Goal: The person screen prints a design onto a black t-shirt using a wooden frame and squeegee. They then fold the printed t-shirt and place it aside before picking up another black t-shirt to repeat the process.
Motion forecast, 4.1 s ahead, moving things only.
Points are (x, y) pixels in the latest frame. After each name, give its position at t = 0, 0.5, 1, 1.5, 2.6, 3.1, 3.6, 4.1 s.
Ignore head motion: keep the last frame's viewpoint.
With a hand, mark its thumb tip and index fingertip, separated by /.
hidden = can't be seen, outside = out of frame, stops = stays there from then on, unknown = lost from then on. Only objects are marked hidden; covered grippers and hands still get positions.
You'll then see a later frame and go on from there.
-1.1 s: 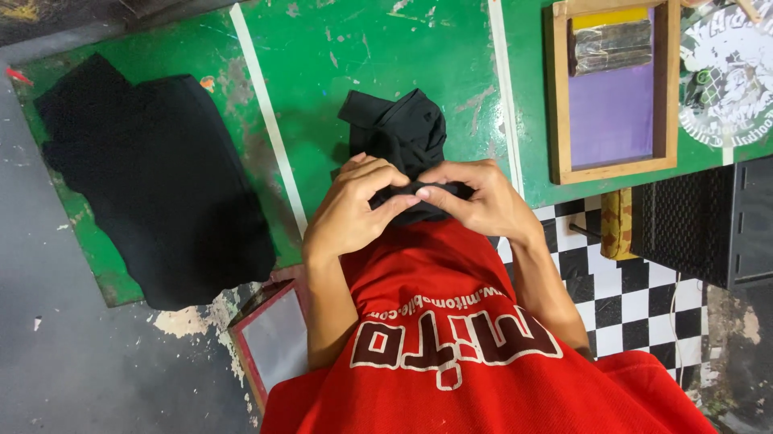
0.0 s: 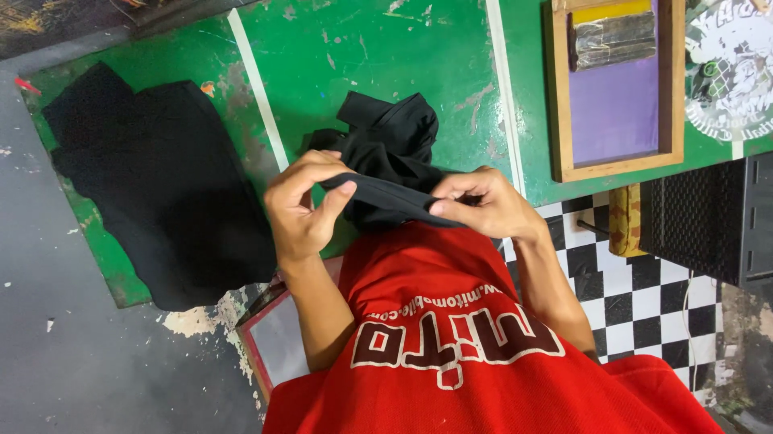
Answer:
black t-shirt: (386, 163) (385, 163) (388, 159) (404, 170) (392, 174) (396, 179) (388, 172) (403, 142)
left hand: (356, 180)/(354, 177) (364, 201)/(365, 204) (411, 210)/(405, 211) (386, 205)/(382, 150) (318, 176)/(318, 176) (353, 177)/(349, 178) (376, 182)/(372, 170) (321, 162)/(317, 142)
right hand: (431, 207)/(434, 212) (443, 213)/(452, 222) (432, 210)/(440, 222) (444, 214)/(457, 225) (438, 184)/(445, 196) (451, 185)/(460, 196) (441, 195)/(450, 201) (514, 102)/(539, 86)

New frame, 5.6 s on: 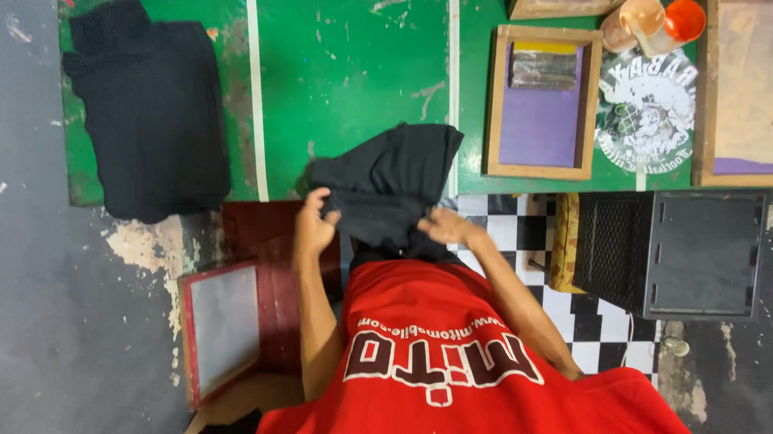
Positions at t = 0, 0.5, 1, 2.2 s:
black t-shirt: (384, 187) (392, 175) (387, 190) (361, 82)
left hand: (335, 217)/(331, 193) (384, 220)/(364, 190) (280, 183)/(290, 172) (316, 148)/(298, 144)
right hand: (417, 225)/(424, 231) (464, 155)/(456, 154) (465, 184)/(473, 169) (425, 147)/(428, 151)

